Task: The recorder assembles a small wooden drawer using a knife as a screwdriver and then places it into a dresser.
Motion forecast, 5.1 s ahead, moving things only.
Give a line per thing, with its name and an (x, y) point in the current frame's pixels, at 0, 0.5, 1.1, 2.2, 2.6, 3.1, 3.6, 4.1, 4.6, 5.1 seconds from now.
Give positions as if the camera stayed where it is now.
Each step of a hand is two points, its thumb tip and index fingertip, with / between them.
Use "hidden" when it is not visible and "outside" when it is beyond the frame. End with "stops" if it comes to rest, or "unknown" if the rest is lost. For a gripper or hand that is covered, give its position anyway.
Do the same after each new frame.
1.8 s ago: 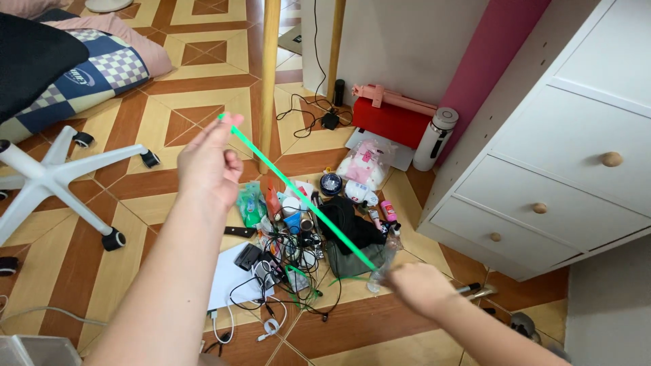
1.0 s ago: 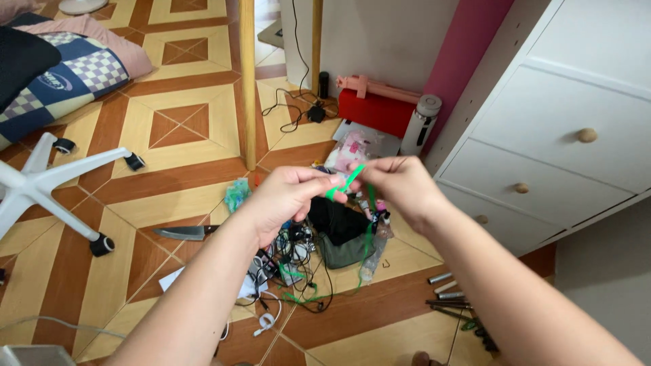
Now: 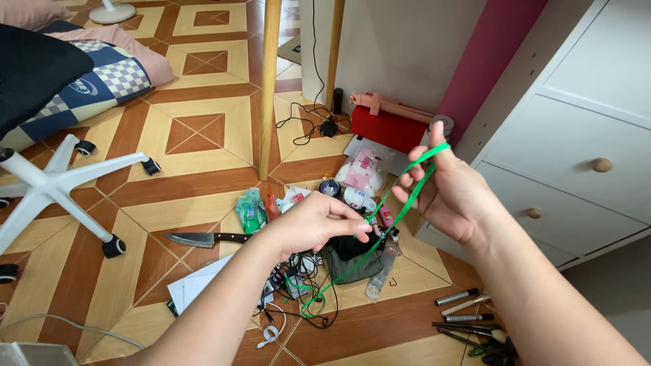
green ribbon: (407, 178) (316, 203) (347, 199) (347, 178) (367, 186) (377, 194) (342, 186) (367, 192) (366, 193) (335, 181)
left hand: (365, 221)/(368, 228) (311, 152)/(316, 154) (347, 165)/(358, 164) (348, 176)/(358, 171) (367, 186)/(377, 185) (368, 189)/(379, 203) (343, 174)/(352, 171) (362, 184)/(373, 188) (357, 180)/(359, 205) (336, 168)/(345, 165)
right hand: (442, 123)/(419, 161) (364, 270)/(337, 247) (347, 221)/(343, 221) (354, 267)/(359, 224) (361, 218)/(352, 218) (381, 181)/(386, 204) (360, 297)/(365, 245) (371, 196)/(364, 199) (368, 193)/(376, 211) (387, 334)/(386, 305)

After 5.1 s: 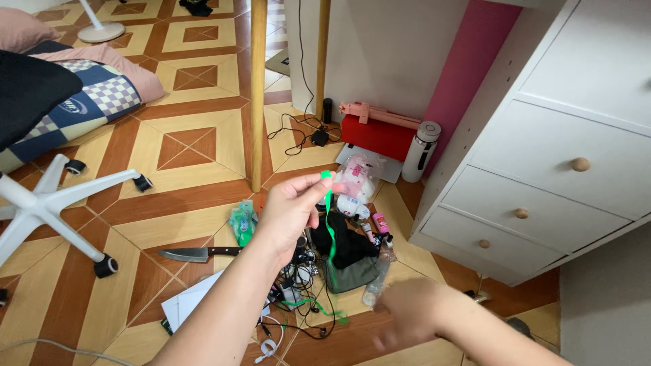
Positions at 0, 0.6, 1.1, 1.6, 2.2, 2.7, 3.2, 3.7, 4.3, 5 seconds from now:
green ribbon: (328, 195) (357, 208) (355, 201) (320, 192) (356, 202) (362, 203) (327, 196) (325, 194) (365, 221) (337, 198)
left hand: (328, 183)/(337, 179) (352, 206)/(363, 207) (345, 198)/(351, 217) (314, 169)/(323, 164) (351, 199)/(365, 200) (353, 208)/(355, 231) (328, 181)/(334, 174) (320, 176)/(328, 168) (359, 196)/(365, 228) (336, 189)/(344, 189)
right hand: (384, 347)/(383, 317) (364, 214)/(358, 217) (376, 187)/(373, 182) (370, 326)/(349, 316) (354, 223)/(357, 239) (379, 195)/(374, 194) (345, 301)/(350, 291) (375, 286)/(373, 243) (373, 194)/(368, 194) (342, 270)/(355, 247)

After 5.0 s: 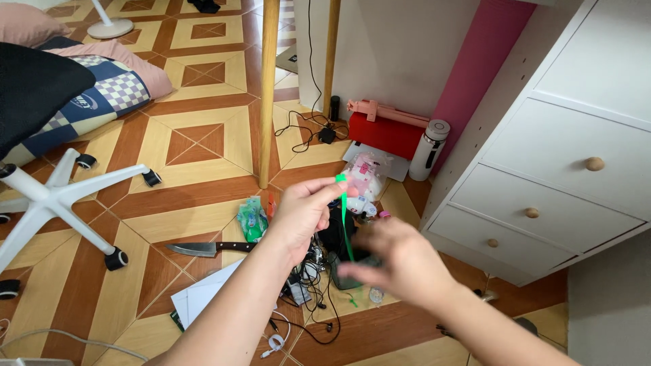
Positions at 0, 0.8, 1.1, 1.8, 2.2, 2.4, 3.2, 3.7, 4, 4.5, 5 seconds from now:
green ribbon: (343, 193) (372, 205) (352, 202) (357, 201) (371, 220) (372, 222) (355, 204) (365, 212) (362, 203) (345, 199) (366, 218)
left hand: (342, 184)/(350, 184) (373, 218)/(375, 226) (348, 188)/(356, 202) (359, 198)/(367, 194) (372, 210)/(380, 219) (367, 192)/(374, 223) (356, 190)/(364, 195) (353, 176)/(370, 206) (343, 173)/(357, 200) (345, 184)/(354, 187) (369, 216)/(369, 225)
right hand: (348, 264)/(361, 242) (390, 193)/(383, 190) (366, 235)/(369, 225) (357, 237)/(363, 229) (380, 206)/(372, 203) (379, 194)/(383, 209) (360, 258)/(343, 243) (387, 227)/(372, 185) (373, 218)/(361, 208) (354, 259)/(341, 243) (393, 183)/(377, 177)

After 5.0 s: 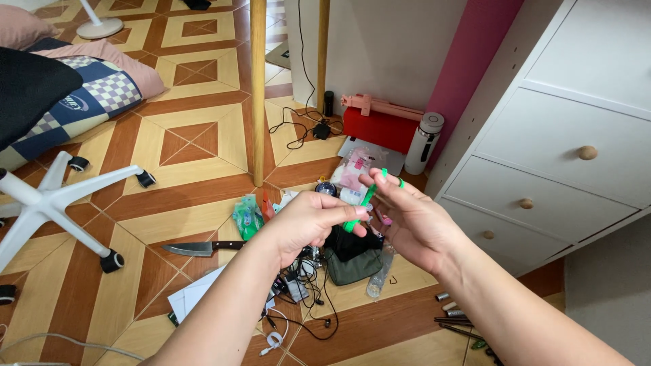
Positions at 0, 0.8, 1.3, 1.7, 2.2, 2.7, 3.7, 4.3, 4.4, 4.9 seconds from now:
green ribbon: (358, 213) (332, 189) (347, 189) (340, 191) (354, 215) (353, 208) (339, 196) (352, 201) (356, 209) (349, 203)
left hand: (361, 211)/(362, 221) (330, 173)/(335, 178) (348, 189)/(357, 187) (340, 181)/(350, 185) (354, 196)/(365, 212) (346, 177)/(354, 209) (346, 189)/(355, 197) (347, 183)/(358, 199) (354, 191)/(367, 210) (344, 183)/(346, 208)
right hand: (383, 178)/(368, 173) (363, 232)/(351, 218) (355, 216)/(344, 213) (329, 245)/(339, 224) (364, 209)/(361, 207) (366, 210)/(371, 202) (379, 244)/(385, 201) (356, 217)/(352, 216) (365, 207)/(360, 203) (368, 207)/(357, 191)

